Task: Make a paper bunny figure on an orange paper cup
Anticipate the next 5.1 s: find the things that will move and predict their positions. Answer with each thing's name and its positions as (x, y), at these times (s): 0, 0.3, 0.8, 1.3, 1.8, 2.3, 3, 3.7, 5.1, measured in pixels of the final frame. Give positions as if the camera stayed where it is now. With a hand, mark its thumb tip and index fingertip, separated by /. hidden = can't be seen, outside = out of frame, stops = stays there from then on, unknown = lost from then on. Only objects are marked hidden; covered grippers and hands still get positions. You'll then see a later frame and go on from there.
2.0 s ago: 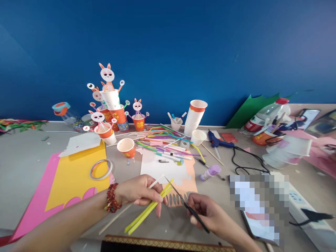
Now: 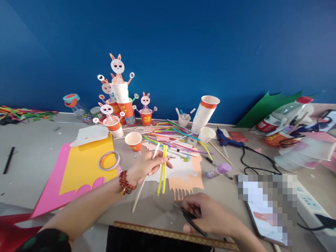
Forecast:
bunch of yellow and white straws: (160, 170) (161, 172) (162, 174) (163, 173) (163, 173) (164, 173) (164, 174) (157, 170) (166, 187)
black-handled scissors: (188, 216) (186, 214) (187, 213) (187, 207) (187, 208) (182, 210) (183, 208) (183, 182) (185, 192)
left hand: (168, 157)/(168, 160) (171, 160)/(169, 162) (172, 161)/(171, 164) (174, 162)/(172, 165) (173, 162)/(171, 164) (174, 160)/(172, 163) (174, 161)/(172, 164) (165, 158)/(165, 161) (177, 171)/(176, 176)
right hand: (182, 232)/(196, 216) (182, 229)/(196, 216) (182, 229)/(197, 216) (184, 223)/(201, 208) (188, 219)/(203, 211) (181, 229)/(197, 218) (181, 224)/(197, 214) (194, 191)/(192, 188) (170, 165)/(173, 167)

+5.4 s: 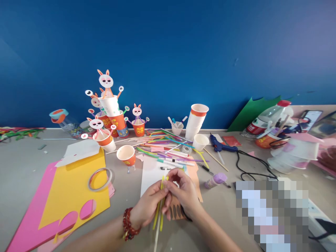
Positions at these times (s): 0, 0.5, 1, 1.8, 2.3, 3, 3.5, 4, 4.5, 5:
right hand: (165, 180)/(169, 179) (166, 180)/(170, 180) (165, 179)/(170, 181) (165, 178)/(167, 183) (163, 180)/(163, 185) (166, 178)/(164, 184) (166, 178)/(164, 183) (165, 179)/(164, 184) (166, 176)/(163, 181) (171, 171)/(167, 177)

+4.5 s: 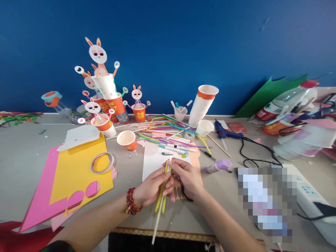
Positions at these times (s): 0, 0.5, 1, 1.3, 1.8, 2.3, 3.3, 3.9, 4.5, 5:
bunch of yellow and white straws: (163, 190) (165, 191) (166, 192) (165, 191) (163, 187) (163, 186) (162, 187) (162, 188) (160, 183) (159, 184)
black-handled scissors: (184, 191) (184, 191) (184, 191) (184, 191) (184, 191) (184, 191) (184, 191) (184, 191) (184, 191) (185, 184)
left hand: (172, 172)/(172, 177) (174, 174)/(175, 179) (175, 176)/(175, 182) (174, 175)/(174, 181) (170, 168)/(174, 172) (171, 169)/(175, 172) (171, 169)/(173, 177) (172, 169)/(175, 179) (168, 165)/(170, 171) (169, 166)/(172, 172)
right hand: (169, 161)/(165, 166) (173, 157)/(169, 163) (176, 155)/(172, 160) (175, 155)/(171, 159) (168, 164)/(165, 167) (168, 165)/(163, 164) (167, 163)/(164, 167) (167, 163)/(160, 164) (173, 167)/(170, 166) (195, 189)/(192, 186)

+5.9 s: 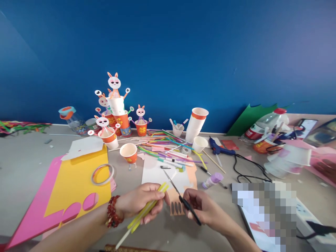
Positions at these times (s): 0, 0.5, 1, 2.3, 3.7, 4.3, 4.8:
bunch of yellow and white straws: (148, 208) (148, 210) (147, 209) (153, 200) (160, 198) (135, 181) (144, 182)
black-handled scissors: (182, 199) (184, 201) (182, 199) (180, 192) (179, 198) stops
left hand: (166, 193)/(168, 203) (166, 197)/(167, 207) (165, 195)/(166, 206) (162, 181)/(164, 189) (171, 176)/(174, 184) (142, 163)/(143, 168) (152, 165)/(152, 174)
right hand: (184, 215)/(189, 208) (184, 215)/(193, 210) (182, 209)/(191, 209) (189, 202)/(186, 199) (164, 172)/(170, 179) (170, 200)/(167, 205) (212, 191)/(208, 188)

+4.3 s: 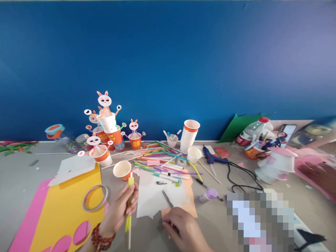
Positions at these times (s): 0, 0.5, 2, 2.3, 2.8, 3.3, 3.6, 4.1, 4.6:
bunch of yellow and white straws: (130, 206) (140, 206) (145, 196) (147, 196) (152, 196) (148, 196) (143, 205) (144, 207) (145, 211)
small clear tape roll: (181, 161) (181, 161) (161, 187) (162, 187) (164, 186) (165, 190) (164, 194) (163, 195) (164, 197)
left hand: (137, 184)/(138, 189) (147, 186)/(148, 194) (150, 193)/(154, 193) (150, 196)/(156, 188) (156, 195)/(159, 188) (156, 192)/(157, 193) (156, 194)/(153, 201) (157, 192)/(153, 199) (159, 195)/(155, 200)
right hand: (167, 221)/(165, 227) (208, 212)/(203, 210) (164, 194)/(166, 189) (164, 194)/(166, 190) (164, 194)/(166, 191) (161, 195)/(165, 192) (162, 199)/(161, 193) (165, 199)/(162, 192) (165, 196)/(162, 198)

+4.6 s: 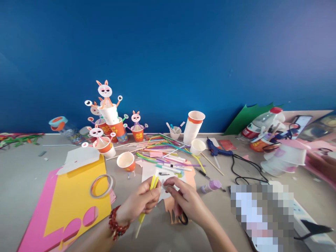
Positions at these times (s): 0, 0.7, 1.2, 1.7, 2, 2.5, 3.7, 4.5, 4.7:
bunch of yellow and white straws: (148, 200) (148, 197) (152, 205) (153, 203) (152, 202) (153, 202) (154, 195) (158, 191) (158, 192)
small clear tape roll: (167, 188) (172, 179) (167, 169) (167, 178) (167, 179) (167, 179) (169, 180) (169, 178) (171, 183)
left hand: (162, 186)/(158, 190) (156, 177)/(158, 186) (165, 186)/(166, 195) (164, 184)/(164, 192) (163, 183)/(165, 191) (165, 183)/(165, 191) (165, 185)/(166, 193) (166, 187)/(164, 199) (166, 187)/(166, 199)
right hand: (168, 187)/(165, 189) (177, 180)/(175, 184) (170, 172)/(168, 172) (169, 183)/(168, 186) (168, 183)/(167, 187) (167, 183)/(166, 186) (166, 182)/(166, 182) (163, 182)/(169, 171) (167, 185)/(166, 177)

